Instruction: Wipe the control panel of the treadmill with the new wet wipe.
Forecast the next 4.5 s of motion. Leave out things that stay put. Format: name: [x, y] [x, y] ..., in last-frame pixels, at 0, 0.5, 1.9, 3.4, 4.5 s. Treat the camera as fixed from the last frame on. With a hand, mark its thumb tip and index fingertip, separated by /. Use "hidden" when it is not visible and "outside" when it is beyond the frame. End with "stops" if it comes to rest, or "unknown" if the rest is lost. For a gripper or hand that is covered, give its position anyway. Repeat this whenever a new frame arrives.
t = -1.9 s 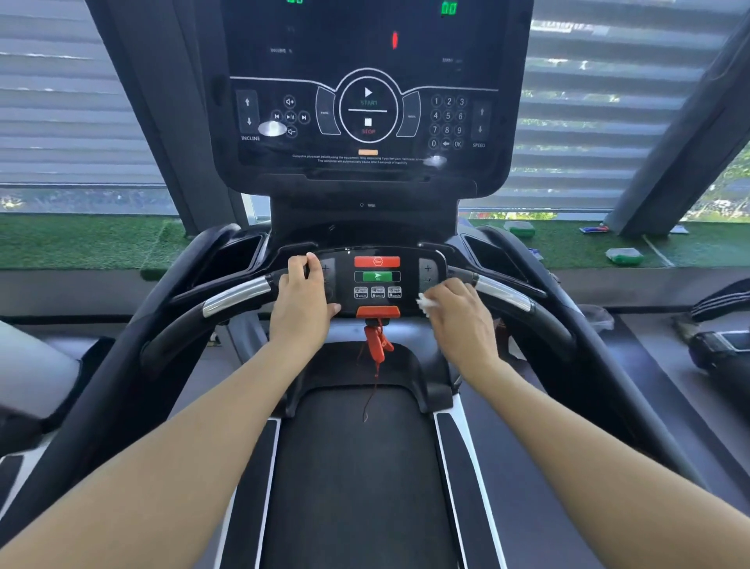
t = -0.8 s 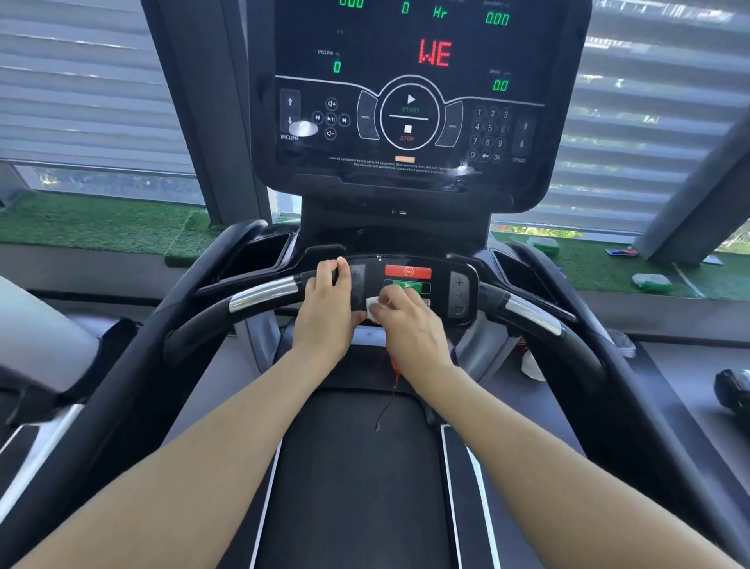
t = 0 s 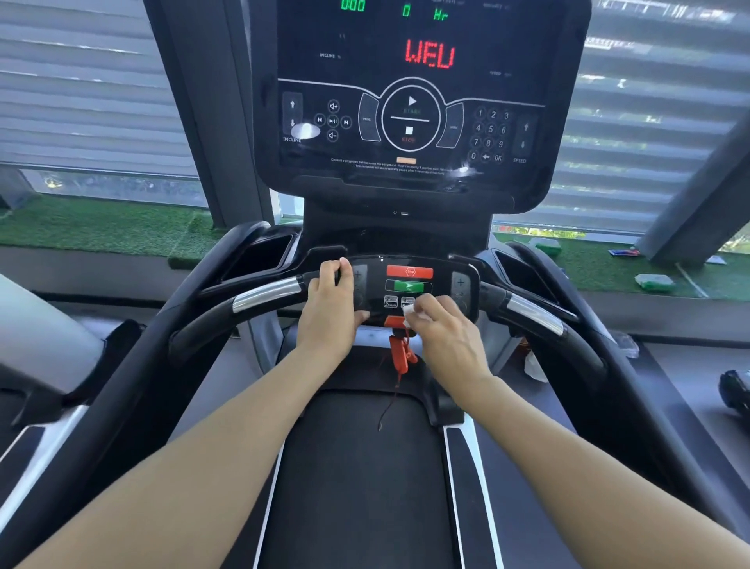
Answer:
white wet wipe: [409, 312] [403, 293] [415, 267] [383, 269] [375, 272]
right hand: [429, 342]/[416, 327] [424, 320]/[413, 300] [439, 296]/[425, 267] [405, 274]/[392, 271] [402, 291]/[385, 277]

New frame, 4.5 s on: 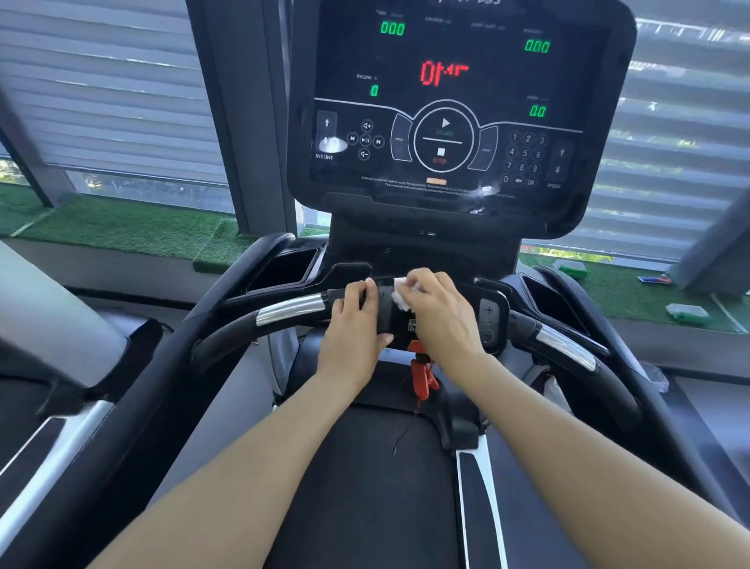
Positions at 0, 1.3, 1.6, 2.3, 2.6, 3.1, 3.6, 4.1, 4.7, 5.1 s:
white wet wipe: [401, 293] [367, 287] [375, 305] [393, 297] [412, 298] [397, 327] [387, 338] [383, 341] [363, 342] [366, 343]
left hand: [389, 325]/[368, 269] [347, 335]/[338, 290] [347, 344]/[347, 306] [358, 353]/[351, 311] [356, 356]/[352, 311] [352, 358]/[353, 312] [351, 359]/[354, 312] [349, 354]/[354, 315] stops
right hand: [427, 315]/[411, 300] [370, 275]/[370, 276] [398, 329]/[385, 316] [409, 305]/[394, 288] [413, 301]/[405, 298] [424, 359]/[400, 321] [407, 350]/[392, 331] [399, 339]/[395, 349] [388, 357]/[377, 351] [395, 364]/[379, 353]

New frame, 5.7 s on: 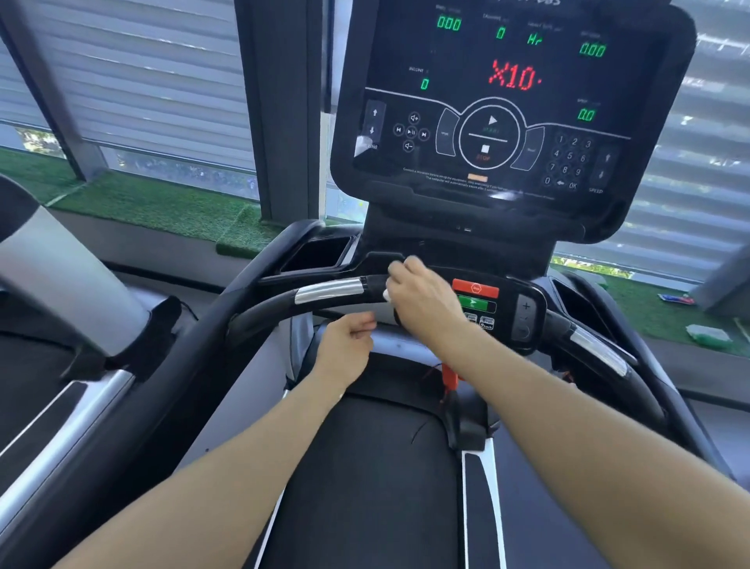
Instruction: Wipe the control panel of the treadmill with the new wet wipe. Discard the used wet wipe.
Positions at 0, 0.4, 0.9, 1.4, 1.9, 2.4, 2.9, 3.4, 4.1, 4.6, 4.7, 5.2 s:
white wet wipe: [388, 292] [390, 291] [452, 303] [399, 282] [414, 329] [424, 345] [422, 338] [447, 329] [576, 356] [747, 436] outside outside
left hand: [362, 337]/[371, 314] [358, 335]/[368, 312] [383, 332]/[391, 303] [374, 336]/[379, 311] [375, 343]/[383, 318] [414, 343]/[422, 325] [414, 329]/[418, 333] [400, 323]/[416, 307] [516, 341]/[538, 330] [674, 411]/[695, 407] [706, 443]/[729, 440] outside
right hand: [409, 309]/[403, 306] [415, 310]/[405, 310] [478, 330]/[464, 300] [413, 311]/[402, 294] [437, 341]/[421, 343] [433, 349]/[427, 330] [428, 347]/[419, 322] [468, 339]/[457, 327] [599, 380]/[584, 371] outside outside outside

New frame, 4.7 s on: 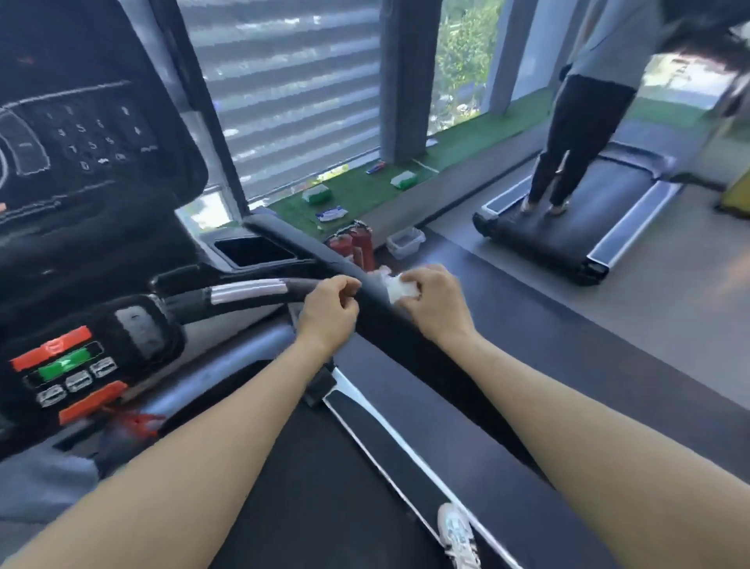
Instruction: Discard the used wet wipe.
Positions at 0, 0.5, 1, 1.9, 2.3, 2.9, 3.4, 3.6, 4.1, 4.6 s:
white wet wipe: [400, 289] [717, 464] outside outside [733, 291] [582, 231] [490, 197] [465, 187] [402, 198] [379, 244]
left hand: [348, 303]/[360, 288] [615, 435]/[643, 426] outside outside [696, 295]/[689, 283] [565, 242]/[559, 236] [484, 209]/[477, 206] [460, 197]/[455, 195] [392, 202]/[389, 201] [369, 246]/[368, 246]
right hand: [403, 296]/[402, 275] [730, 476]/[722, 450] outside outside [749, 284]/[728, 280] [591, 223]/[578, 224] [496, 190]/[486, 193] [470, 180]/[461, 183] [406, 194]/[401, 195] [383, 242]/[381, 242]

